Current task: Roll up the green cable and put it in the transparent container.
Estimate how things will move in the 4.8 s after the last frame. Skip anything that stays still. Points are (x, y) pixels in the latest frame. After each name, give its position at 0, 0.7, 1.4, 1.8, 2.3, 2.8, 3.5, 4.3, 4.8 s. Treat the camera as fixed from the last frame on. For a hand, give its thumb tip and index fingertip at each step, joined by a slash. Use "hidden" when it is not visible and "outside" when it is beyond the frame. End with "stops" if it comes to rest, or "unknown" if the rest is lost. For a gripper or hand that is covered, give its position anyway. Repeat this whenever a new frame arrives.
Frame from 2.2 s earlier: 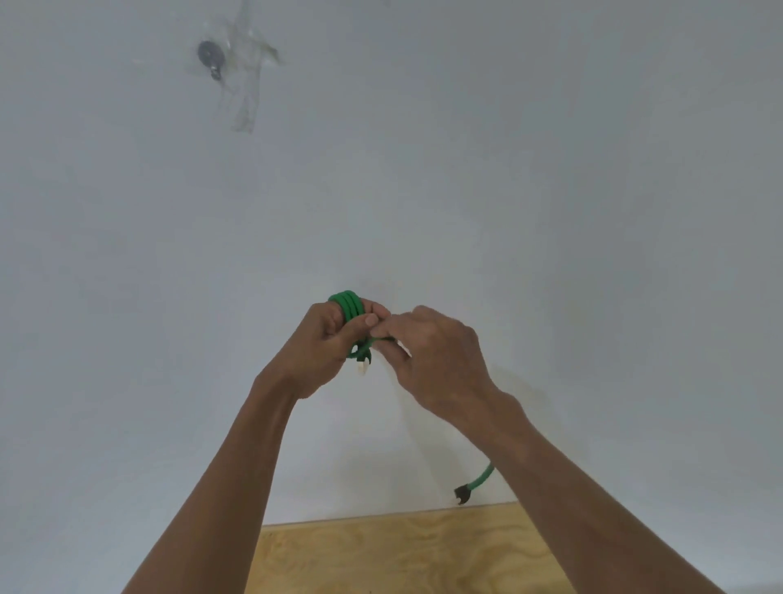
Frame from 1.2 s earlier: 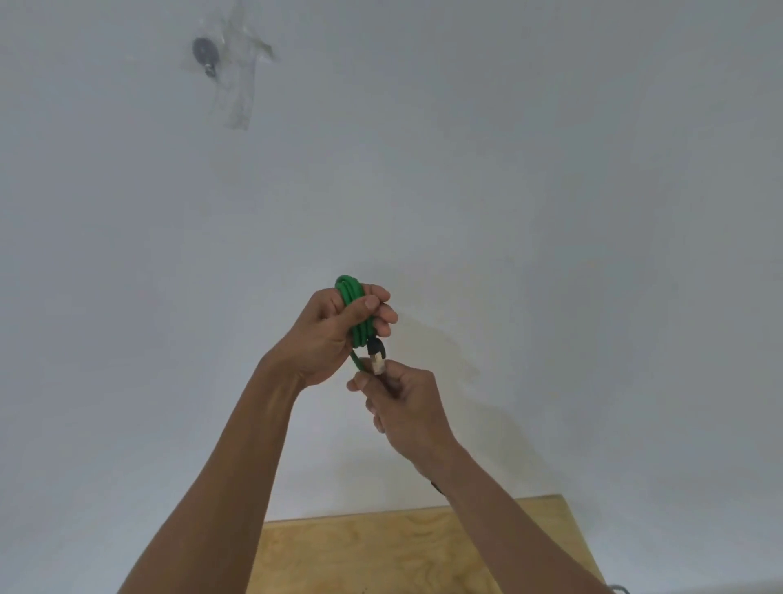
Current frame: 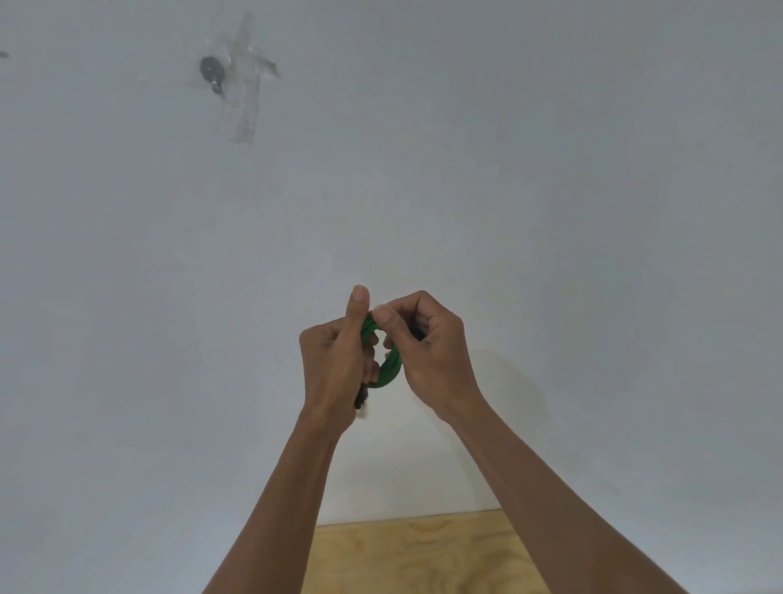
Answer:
green cable with black plugs: (385, 361) (355, 328) (373, 342) (370, 351) (367, 360) (377, 383) (341, 476) outside outside
left hand: (364, 288)/(366, 356) (320, 301)/(336, 350) (346, 310)/(345, 351) (381, 321)/(383, 345) (378, 338)/(379, 345) (363, 350)/(355, 392) (305, 430)/(341, 449) outside/(288, 593) outside
right hand: (379, 309)/(383, 319) (368, 339)/(362, 323) (365, 345)/(366, 323) (369, 351)/(366, 330) (370, 358)/(367, 336) (377, 377)/(369, 359) (351, 465)/(350, 445) outside outside

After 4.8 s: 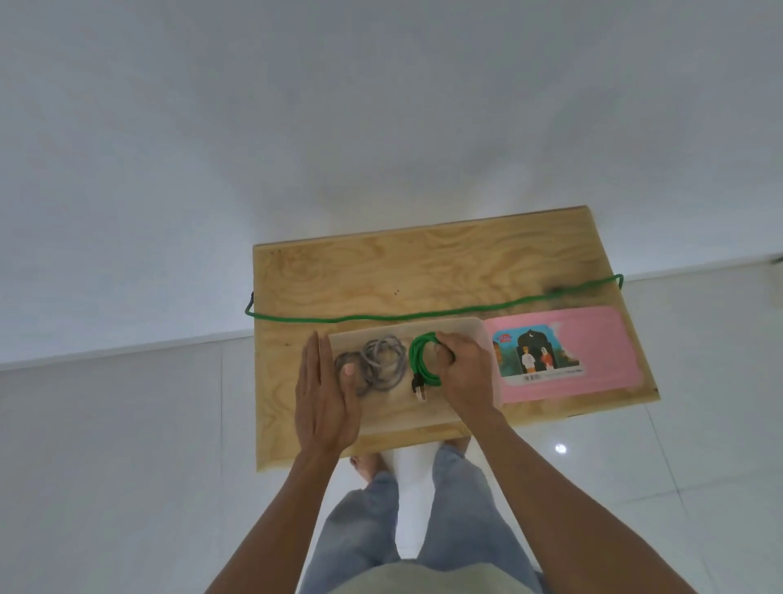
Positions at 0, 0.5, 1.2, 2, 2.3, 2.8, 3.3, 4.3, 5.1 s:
green cable with black plugs: (427, 360) (410, 361) (406, 363) (409, 355) (409, 355) (409, 355) (409, 355) (409, 355) hidden
green cable with black plugs: (438, 314) (438, 314) (438, 314) (438, 314) (403, 297) (363, 141) outside (398, 210) outside
left hand: (346, 363)/(320, 338) (344, 363)/(319, 338) (342, 363)/(319, 337) (328, 322)/(326, 309) (337, 307)/(332, 306) (315, 163)/(320, 172) outside/(230, 5) outside unknown
right hand: (442, 345)/(438, 335) (419, 348)/(419, 339) (428, 348)/(428, 332) (432, 300)/(423, 291) (407, 323)/(403, 310) (376, 158)/(378, 164) (332, 21)/outside outside outside

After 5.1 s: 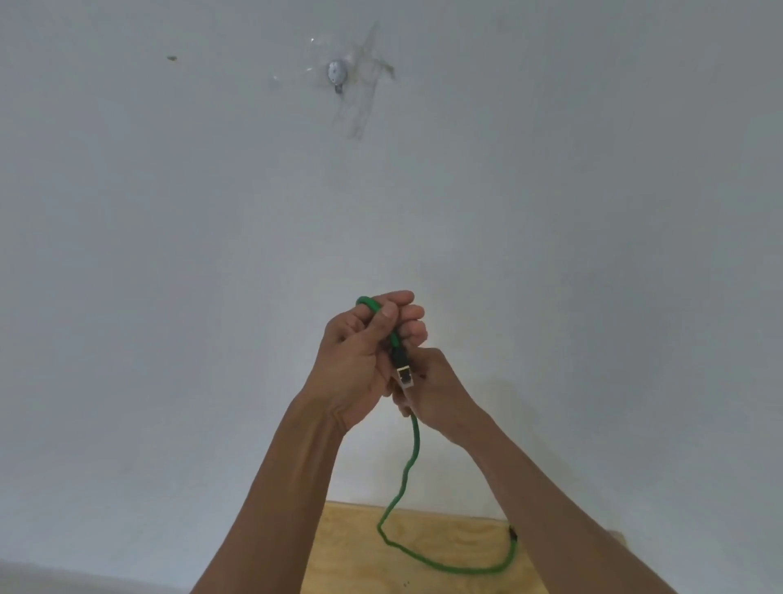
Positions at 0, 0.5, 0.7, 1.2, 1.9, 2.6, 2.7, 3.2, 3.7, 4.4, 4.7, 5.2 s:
green cable with black plugs: (414, 447) (383, 352) (386, 355) (410, 376) (423, 326) (422, 367) (430, 370) (458, 325) (427, 319) (462, 383) (448, 341) (418, 320)
left hand: (390, 307)/(410, 301) (379, 294)/(397, 289) (387, 311)/(403, 309) (416, 326)/(444, 378) (429, 304)/(444, 303) (434, 331)/(446, 371) (439, 327)/(456, 378) (463, 294)/(483, 312) (437, 297)/(452, 311) (464, 333)/(487, 394) (464, 320)/(478, 328) (431, 318)/(439, 328)
right hand: (394, 367)/(390, 388) (389, 361)/(389, 394) (398, 367)/(392, 382) (416, 348)/(428, 331) (431, 372)/(419, 373) (435, 346)/(441, 334) (436, 343)/(447, 329) (444, 365)/(439, 379) (430, 381)/(427, 373) (448, 329)/(454, 331) (452, 378)/(442, 387) (454, 384)/(442, 362)

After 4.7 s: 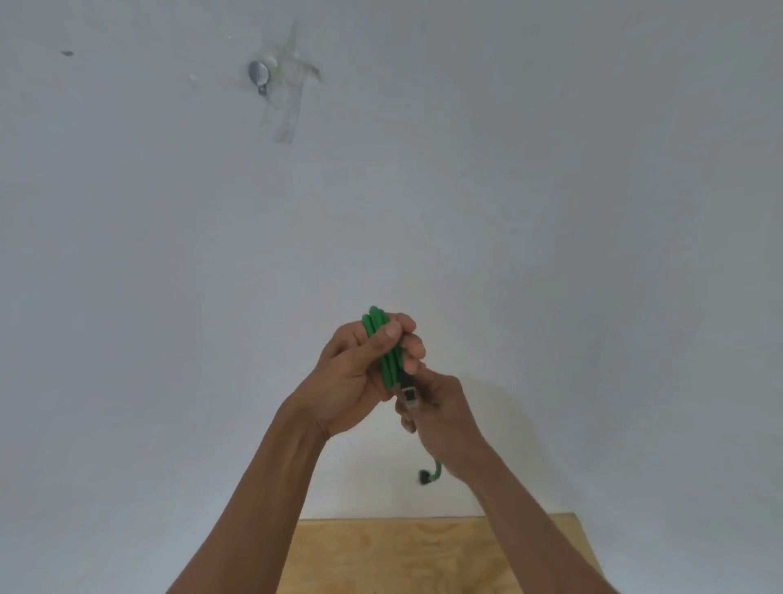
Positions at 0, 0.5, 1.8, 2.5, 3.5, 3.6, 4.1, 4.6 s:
green cable with black plugs: (387, 349) (356, 329) (387, 388) (358, 356) (349, 363) (352, 363) (358, 368) (367, 370)
left hand: (402, 326)/(417, 333) (374, 325)/(384, 334) (359, 307)/(369, 377) (331, 329)/(329, 374) (319, 330)/(330, 368) (322, 332)/(333, 369) (325, 334)/(332, 372) (333, 333)/(335, 372)
right hand: (399, 384)/(388, 395) (400, 391)/(386, 369) (381, 336)/(366, 323) (356, 365)/(365, 358) (346, 372)/(359, 345) (351, 370)/(356, 353) (348, 369)/(357, 364) (354, 371)/(368, 360)

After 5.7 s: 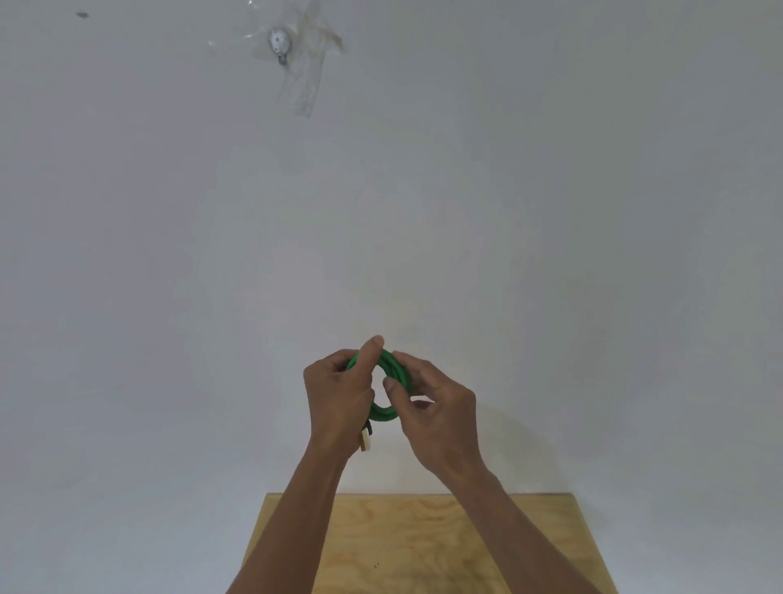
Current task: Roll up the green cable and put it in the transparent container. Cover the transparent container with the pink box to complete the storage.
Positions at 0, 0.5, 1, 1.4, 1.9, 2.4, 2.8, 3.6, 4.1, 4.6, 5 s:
green cable with black plugs: (385, 383) (398, 440) (380, 511) outside outside outside outside outside stops
left hand: (381, 337)/(376, 378) (367, 393)/(393, 424) (351, 458)/(377, 469) (302, 548)/(310, 546) outside outside outside (420, 540)/(398, 512) outside outside outside/(530, 590)
right hand: (391, 382)/(394, 353) (407, 436)/(411, 411) (388, 504)/(390, 483) outside/(421, 581) outside outside outside (529, 566)/(525, 521) outside outside outside

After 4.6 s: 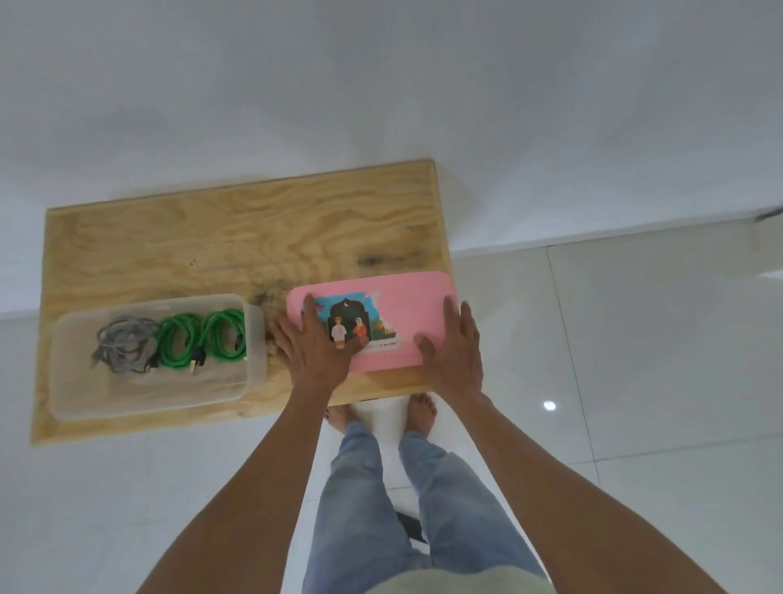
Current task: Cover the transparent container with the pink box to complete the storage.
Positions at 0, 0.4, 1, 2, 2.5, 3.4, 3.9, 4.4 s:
pink lid with picture sticker: (373, 321) (403, 307) (182, 291) (137, 359) (138, 358) (138, 357) (146, 329) (135, 224)
transparent plastic container: (159, 356) (159, 356) (159, 356) hidden hidden hidden hidden (159, 270)
left hand: (365, 336)/(306, 296) (390, 310)/(332, 265) (149, 291)/(66, 249) (120, 368)/(62, 329) (110, 367)/(71, 316) (111, 366)/(72, 330) (114, 336)/(80, 306) (107, 229)/(72, 206)
right hand: (420, 330)/(453, 297) (439, 319)/(487, 288) (225, 282)/(283, 234) (180, 359)/(226, 313) (179, 354)/(211, 306) (172, 356)/(214, 315) (185, 330)/(225, 298) (173, 219)/(205, 190)

